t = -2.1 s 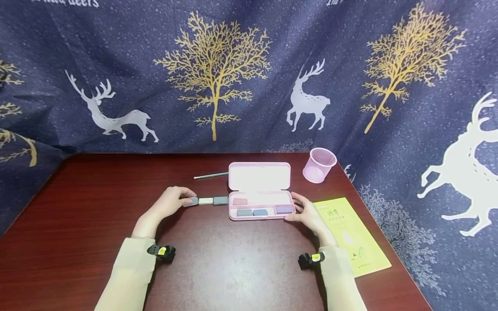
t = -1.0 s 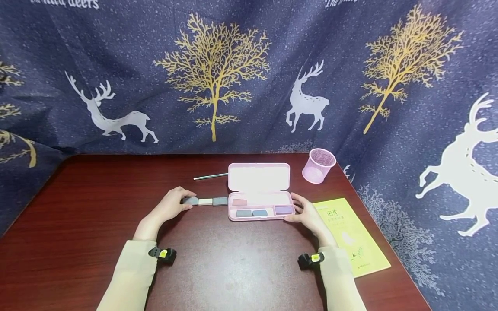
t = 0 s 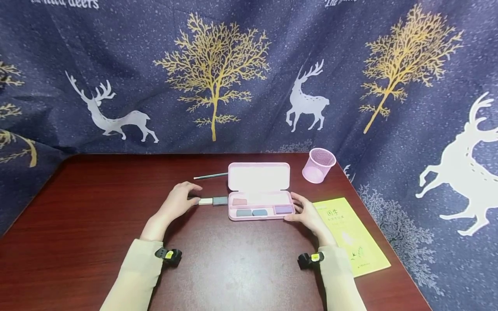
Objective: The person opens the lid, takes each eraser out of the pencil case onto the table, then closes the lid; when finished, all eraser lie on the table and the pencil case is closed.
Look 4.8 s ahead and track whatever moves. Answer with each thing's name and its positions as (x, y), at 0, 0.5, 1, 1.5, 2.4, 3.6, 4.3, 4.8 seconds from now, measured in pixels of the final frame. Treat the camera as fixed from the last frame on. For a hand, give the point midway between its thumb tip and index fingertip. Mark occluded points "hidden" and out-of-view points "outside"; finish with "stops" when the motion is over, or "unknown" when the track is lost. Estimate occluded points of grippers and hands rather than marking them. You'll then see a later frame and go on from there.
pink eraser: (240, 201) (240, 201) (240, 201) (240, 201) (242, 202) (240, 202) (214, 192) (189, 195)
left hand: (198, 194) (224, 195) (242, 198) (245, 200) (244, 200) (243, 200) (220, 191) (193, 193)

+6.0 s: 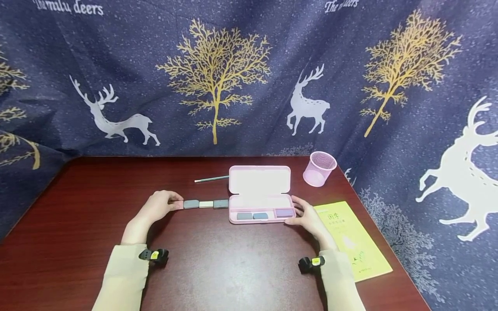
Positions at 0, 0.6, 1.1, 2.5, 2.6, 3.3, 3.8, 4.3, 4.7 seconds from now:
left hand: (181, 205) (180, 206) (180, 205) (251, 203) (261, 206) (286, 214) stops

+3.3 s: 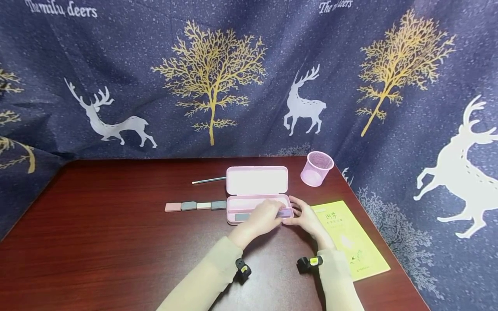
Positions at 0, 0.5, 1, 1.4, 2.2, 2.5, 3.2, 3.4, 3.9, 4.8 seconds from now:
purple eraser: (284, 213) (284, 213) (287, 213) (287, 213) (287, 215) (287, 214) (286, 214) (285, 214) (283, 210) (243, 204)
left hand: (283, 214) (282, 218) (282, 217) (282, 216) (284, 215) (283, 214) (285, 214) (286, 214) (282, 209) (243, 203)

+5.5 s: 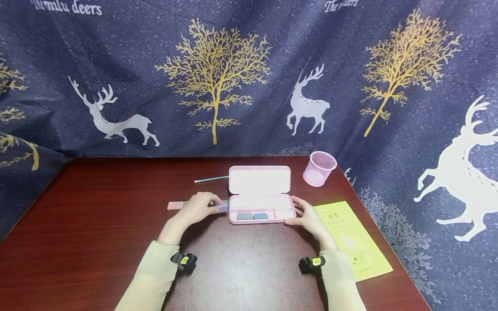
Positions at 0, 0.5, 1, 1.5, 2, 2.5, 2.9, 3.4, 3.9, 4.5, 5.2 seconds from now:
left hand: (219, 207) (218, 213) (219, 213) (220, 212) (219, 211) (218, 211) (219, 211) (228, 208) (249, 211) (264, 217) (264, 215)

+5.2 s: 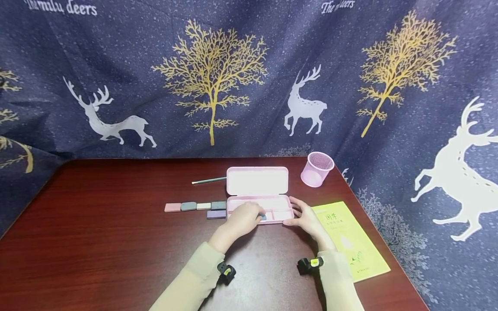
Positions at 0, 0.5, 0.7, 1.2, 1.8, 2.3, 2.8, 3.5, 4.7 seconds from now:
blue rounded eraser: (262, 218) (262, 217) (262, 217) (261, 217) (261, 217) (253, 212) (224, 210) (200, 214) (201, 215)
left hand: (262, 216) (262, 216) (262, 215) (262, 215) (262, 216) (256, 211) (225, 209) (202, 211) (202, 215)

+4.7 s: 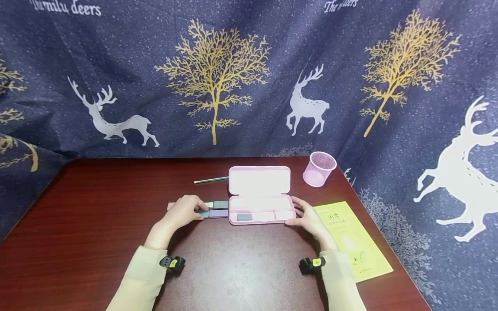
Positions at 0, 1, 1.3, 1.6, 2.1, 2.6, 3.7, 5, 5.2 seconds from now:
left hand: (204, 214) (223, 212) (231, 213) (238, 213) (246, 211) (248, 215) stops

